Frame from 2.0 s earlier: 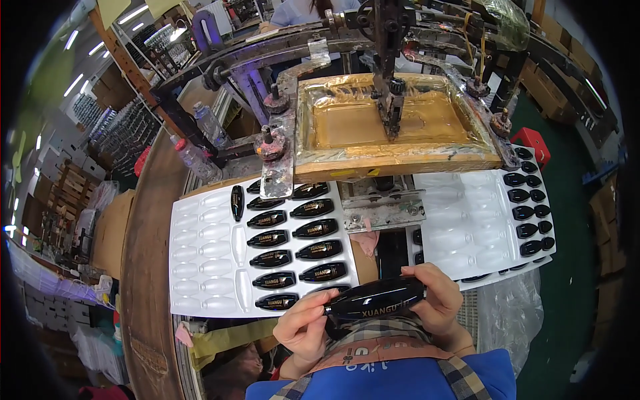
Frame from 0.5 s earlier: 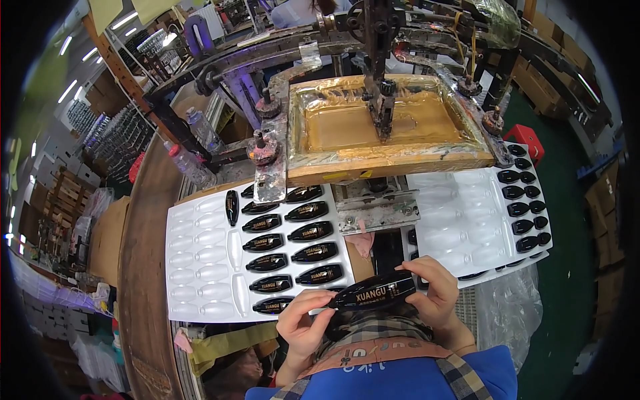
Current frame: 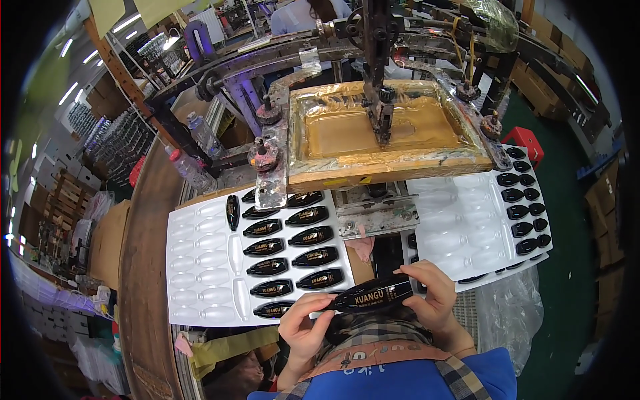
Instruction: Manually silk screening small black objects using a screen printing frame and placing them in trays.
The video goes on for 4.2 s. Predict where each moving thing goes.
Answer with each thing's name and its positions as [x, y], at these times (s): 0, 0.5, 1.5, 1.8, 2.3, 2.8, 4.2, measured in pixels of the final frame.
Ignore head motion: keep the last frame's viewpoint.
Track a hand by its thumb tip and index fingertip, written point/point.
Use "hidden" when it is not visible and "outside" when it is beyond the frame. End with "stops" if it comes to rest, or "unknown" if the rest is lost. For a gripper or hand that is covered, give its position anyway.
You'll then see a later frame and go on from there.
glossy black bottle: [370, 296] [369, 292] [235, 247] stops
left hand: [333, 310]/[326, 301] [333, 308]/[326, 299] [237, 282]/[232, 279] [247, 325]/[237, 301] [258, 329]/[240, 303] [251, 321]/[230, 293] [214, 263]/[208, 259]
right hand: [396, 302]/[405, 268] [393, 298]/[401, 265] [422, 273]/[415, 268] [398, 276]/[394, 269] [394, 278]/[390, 272] [415, 270]/[414, 259] [378, 199]/[383, 174]

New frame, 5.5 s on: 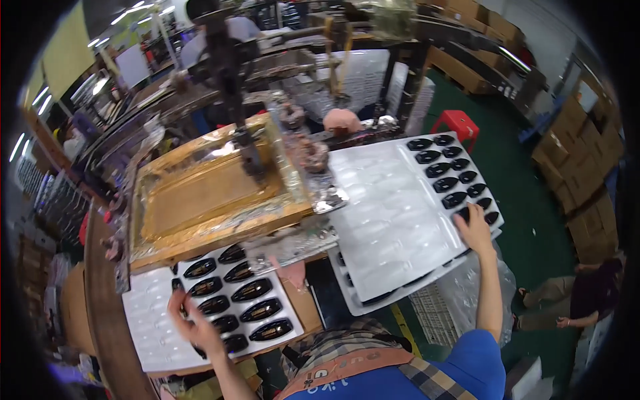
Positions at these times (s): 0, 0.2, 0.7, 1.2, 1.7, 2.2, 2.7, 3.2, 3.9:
glossy black bottle: [463, 215] [456, 203] hidden hidden hidden hidden [169, 236] [149, 266] [139, 274]
glossy black bottle: [454, 199] [454, 199] [454, 199] [454, 199] [464, 203] [404, 189] hidden hidden hidden
left hand: [188, 301]/[183, 295] [227, 233]/[223, 224] [208, 199]/[209, 188] [139, 259]/[135, 256] [144, 255]/[141, 251] [220, 192]/[219, 184] [162, 224]/[164, 218] [137, 263]/[142, 265] [170, 236]/[163, 228]
right hand: [460, 219]/[473, 204] [466, 209]/[465, 199] [313, 222]/[313, 196] [357, 214]/[359, 190] [451, 209]/[466, 193] [410, 201]/[410, 181] [300, 235]/[301, 210] [440, 184]/[448, 169] [448, 184]/[447, 174]

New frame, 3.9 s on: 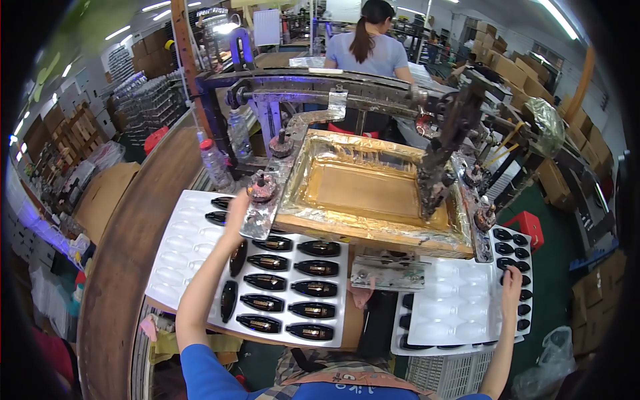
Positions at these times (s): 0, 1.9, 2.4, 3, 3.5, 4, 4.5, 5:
glossy black bottle: [508, 279] hidden hidden [204, 247] [198, 252] [201, 253] stops
left hand: [253, 200]/[250, 189] [239, 210]/[236, 199] [335, 182]/[337, 175] [186, 234]/[188, 241] [180, 233]/[179, 236] [223, 222]/[218, 210] [336, 215]/[331, 210] [300, 188]/[306, 183]
right hand: [506, 274]/[509, 266] [502, 258]/[506, 252] [409, 253]/[416, 233] [475, 268]/[483, 248] [494, 267]/[501, 252] [486, 238]/[501, 239] [492, 256]/[500, 248] [398, 259]/[404, 236]

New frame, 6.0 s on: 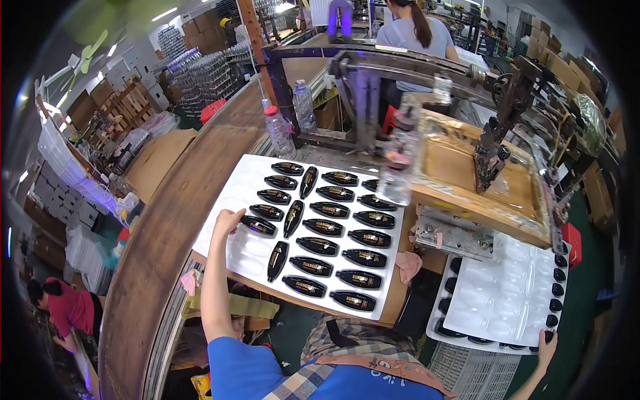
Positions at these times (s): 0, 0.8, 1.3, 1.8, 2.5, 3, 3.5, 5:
glossy black bottle: hidden hidden [321, 206] [249, 244] stops
glossy black bottle: [548, 336] [521, 257] hidden hidden hidden [363, 198] [245, 259] [245, 260]
glossy black bottle: [552, 320] [552, 320] [552, 320] [554, 304] [535, 272] hidden hidden [355, 184]
glossy black bottle: [555, 305] [555, 305] [555, 305] [555, 305] [555, 305] [555, 305] [558, 290] hidden
left hand: [244, 210]/[238, 224] [419, 179]/[423, 166] [299, 185]/[299, 178] [228, 234]/[229, 231] [404, 183]/[403, 171] [343, 170]/[346, 169] [225, 243]/[226, 250] [340, 159]/[345, 156]
right hand: [545, 333]/[555, 330] [512, 270]/[527, 249] [453, 241]/[463, 219] [551, 298]/[565, 295] [528, 282]/[538, 268] [457, 238]/[466, 221] [556, 284]/[569, 281] [455, 236]/[463, 219]

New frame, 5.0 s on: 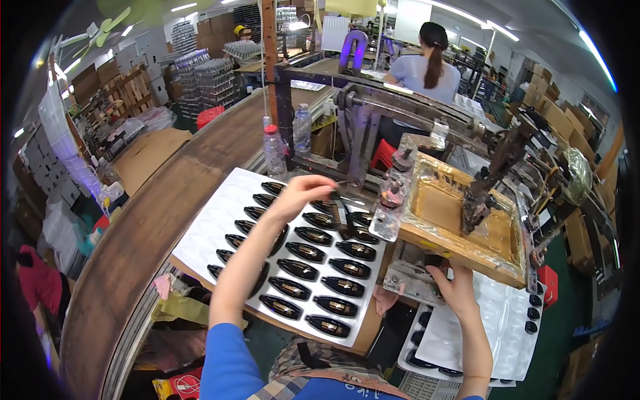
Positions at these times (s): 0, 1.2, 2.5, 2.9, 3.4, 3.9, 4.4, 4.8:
glossy black bottle: [341, 215] hidden [246, 180] stops
glossy black bottle: hidden hidden [351, 200] [235, 186] [234, 192] stops
glossy black bottle: [531, 327] [534, 306] hidden hidden hidden hidden hidden [331, 215]
glossy black bottle: [520, 273] [520, 273] hidden hidden hidden [518, 269] [487, 270] [432, 268]
left hand: [329, 189]/[334, 186] [227, 171]/[225, 170] [341, 184]/[345, 173] [218, 175]/[220, 168] [220, 183]/[221, 177] [240, 182]/[246, 170] [376, 197]/[380, 187] [323, 186]/[323, 188]
right hand: [432, 272]/[441, 257] [530, 309]/[537, 302] [435, 273]/[445, 256] [473, 287]/[480, 275] [526, 309]/[534, 298] [512, 265]/[524, 264] [489, 282]/[497, 266] [424, 279]/[435, 259]

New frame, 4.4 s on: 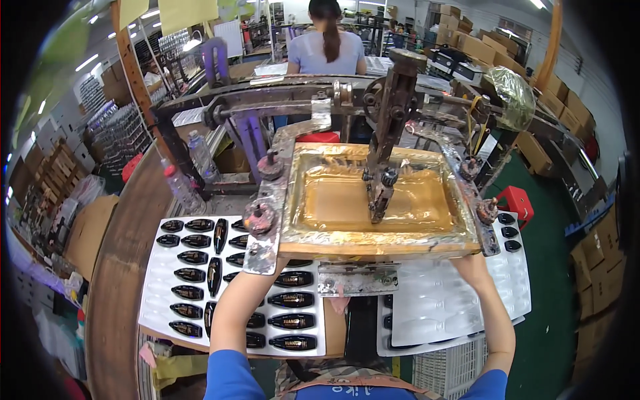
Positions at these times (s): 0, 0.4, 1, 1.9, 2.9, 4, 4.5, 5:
glossy black bottle: hidden [241, 243] [160, 257] [167, 255] stops
glossy black bottle: [440, 230] [371, 258] hidden hidden [175, 263] hidden [163, 271] [163, 271]
left hand: [282, 205]/[284, 191] [226, 214]/[230, 215] [144, 245]/[143, 249] [236, 238]/[235, 225] [154, 248]/[157, 253] [151, 250]/[150, 247] [290, 196]/[291, 188] [235, 208]/[242, 201]
right hand: [446, 244]/[449, 224] [364, 273]/[371, 246] [391, 261]/[395, 240] [509, 236]/[515, 237] [430, 255]/[435, 237] [502, 231]/[515, 226] [494, 229]/[499, 220] [370, 267]/[372, 248]

